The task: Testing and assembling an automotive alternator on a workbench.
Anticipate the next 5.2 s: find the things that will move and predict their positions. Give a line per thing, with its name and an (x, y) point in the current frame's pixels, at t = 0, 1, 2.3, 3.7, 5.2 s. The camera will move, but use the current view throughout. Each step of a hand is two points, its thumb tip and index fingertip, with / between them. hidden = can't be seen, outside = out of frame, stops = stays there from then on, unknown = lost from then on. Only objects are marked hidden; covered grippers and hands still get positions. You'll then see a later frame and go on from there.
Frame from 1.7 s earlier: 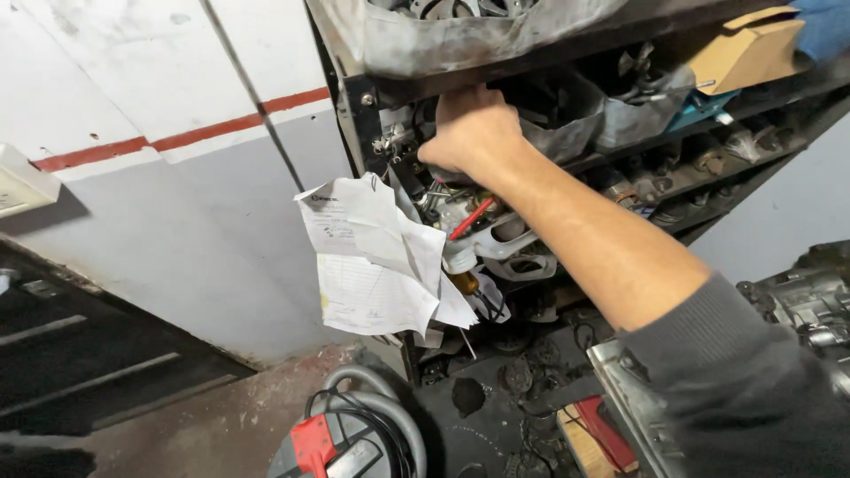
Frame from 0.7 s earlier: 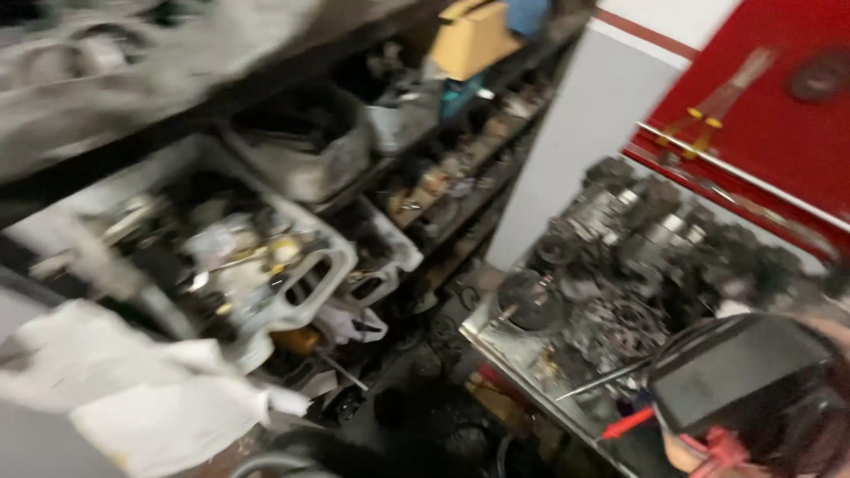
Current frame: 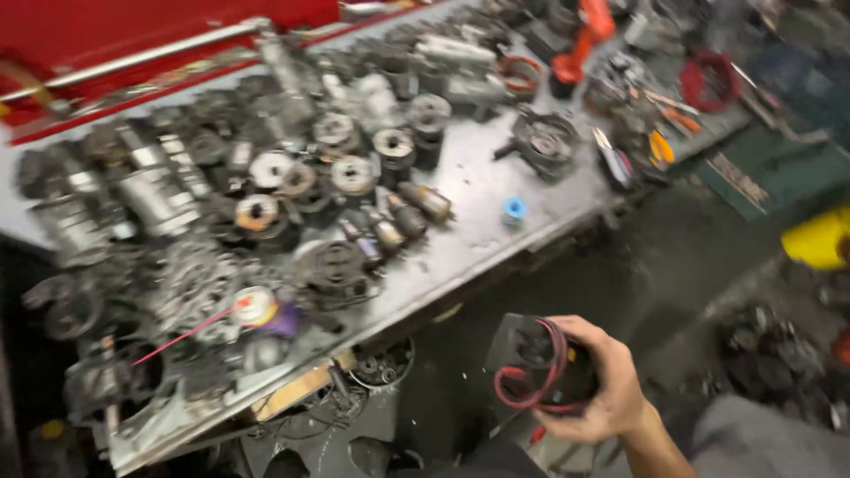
digital multimeter with test leads: (542, 365) (642, 189) (635, 40) (651, 45) (628, 131)
left hand: outside/(257, 390) (624, 195)/(617, 188) (650, 64)/(635, 38) (665, 49)/(659, 41) (653, 132)/(644, 110)
right hand: (538, 405)/(559, 323) (660, 213)/(656, 167) (742, 189)/(709, 156) (733, 98)/(732, 53) (647, 145)/(649, 135)

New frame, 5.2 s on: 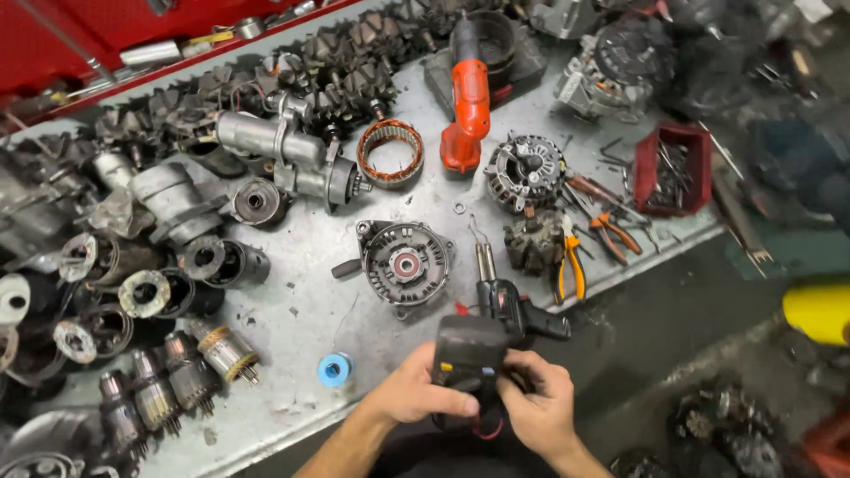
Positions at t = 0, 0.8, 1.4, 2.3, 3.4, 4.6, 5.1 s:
digital multimeter with test leads: (469, 365) (440, 387) (413, 317) (429, 291) (435, 291) outside outside
left hand: (467, 411)/(486, 351) (416, 443)/(464, 405) (401, 345)/(441, 309) (421, 311)/(460, 282) (424, 312)/(467, 285) (169, 476)/(209, 406) outside/(214, 477)
right hand: (506, 372)/(509, 362) (538, 327)/(532, 314) (537, 284)/(529, 273) (516, 284)/(508, 273) (517, 282)/(509, 270) (248, 449)/(262, 453) outside

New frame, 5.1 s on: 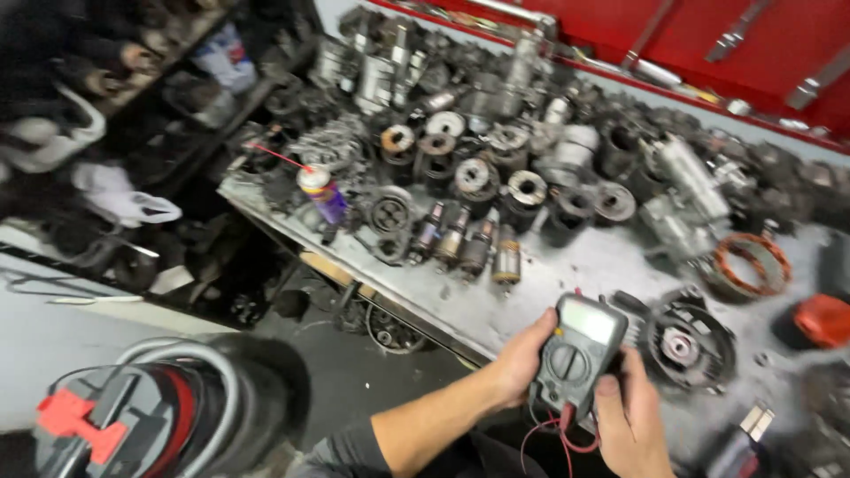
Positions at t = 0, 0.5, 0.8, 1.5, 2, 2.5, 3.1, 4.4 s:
digital multimeter with test leads: (576, 353) (482, 208) (446, 204) (490, 218) stops
claw-pole alternator rotor: (788, 404) (788, 404) (788, 404) (788, 404) (788, 404) (788, 404) (788, 430) (571, 341)
blue solder wire spool: (551, 318) (551, 318) (551, 318) (551, 318) (536, 275) (583, 275) stops
left hand: (551, 312)/(591, 328) (469, 201)/(467, 203) (451, 198)/(432, 198) (516, 269)/(504, 247) (529, 292)/(522, 271) (587, 338)/(579, 313) (545, 365)/(543, 349) (610, 341)/(610, 324)
right hand: (609, 371)/(609, 345) (574, 337)/(584, 309) (557, 393)/(568, 376) (585, 409)/(589, 398) (668, 438)/(671, 427) (752, 384)/outside (772, 424)/outside (765, 325)/(774, 313)

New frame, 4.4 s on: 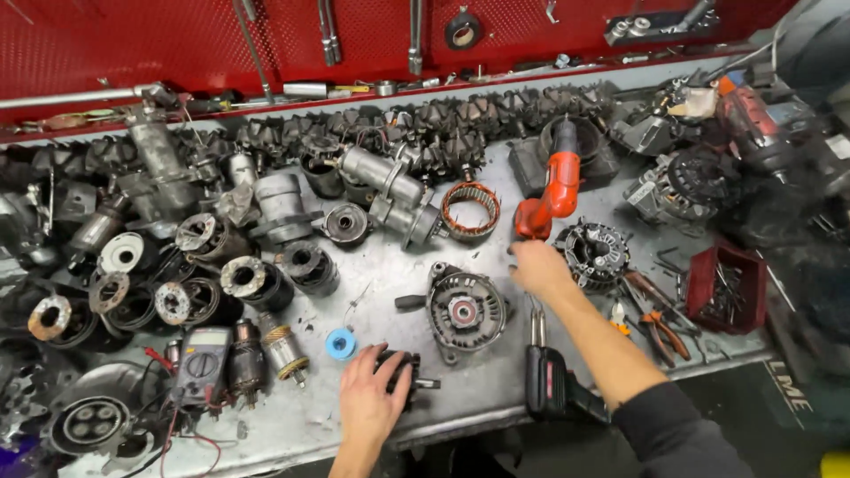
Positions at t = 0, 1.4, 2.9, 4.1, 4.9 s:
small metal spacer ring: hidden (446, 393) (428, 398) hidden hidden
right hand: (512, 268)/(514, 254) (445, 398)/(449, 385) (427, 404)/(433, 385) (440, 384)/(432, 404) (420, 423)/(423, 412)

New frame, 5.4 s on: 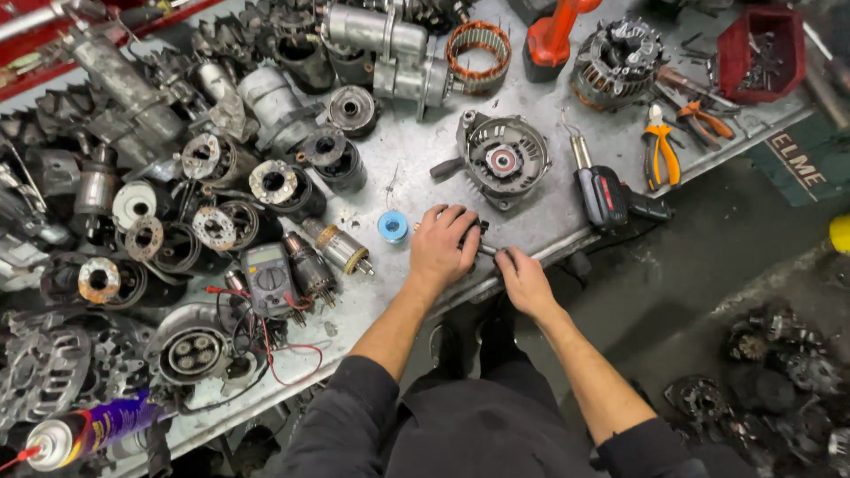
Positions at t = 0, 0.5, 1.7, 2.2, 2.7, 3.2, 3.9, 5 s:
claw-pole alternator rotor: (458, 239) (460, 238) (463, 249) (462, 250) (477, 249) (473, 249) (479, 257) (462, 398)
left hand: (476, 233)/(474, 217) (476, 232)/(475, 216) (477, 238)/(474, 221) (477, 242)/(475, 222) (423, 312)/(412, 296) (433, 341)/(428, 331) (456, 364)/(437, 320) (428, 473)/(471, 320)
right hand: (498, 256)/(499, 260) (507, 251)/(502, 254) (510, 255)/(503, 260) (516, 237)/(510, 225) (477, 216)/(482, 208) (455, 284)/(459, 209) (473, 294)/(486, 223) (472, 464)/(460, 374)

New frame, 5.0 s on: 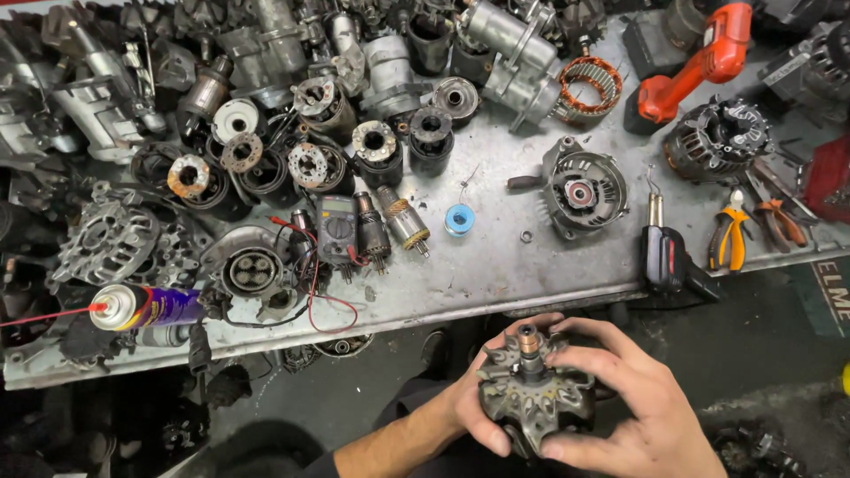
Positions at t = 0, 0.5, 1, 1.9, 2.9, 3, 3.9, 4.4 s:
claw-pole alternator rotor: (535, 388) (533, 385) (521, 412) (568, 386) (577, 401) (576, 401) (546, 392) (530, 365)
left hand: (499, 449)/(554, 317) (497, 434)/(545, 331) (465, 451)/(553, 342) (551, 412)/(581, 335) (562, 405)/(604, 408) (559, 405)/(597, 405) (538, 414)/(550, 351) (514, 425)/(523, 309)
right hand: (547, 450)/(554, 360) (541, 446)/(549, 359) (517, 475)/(538, 379) (551, 453)/(612, 309) (573, 420)/(606, 352) (570, 417)/(607, 354) (535, 464)/(572, 322) (537, 434)/(549, 316)

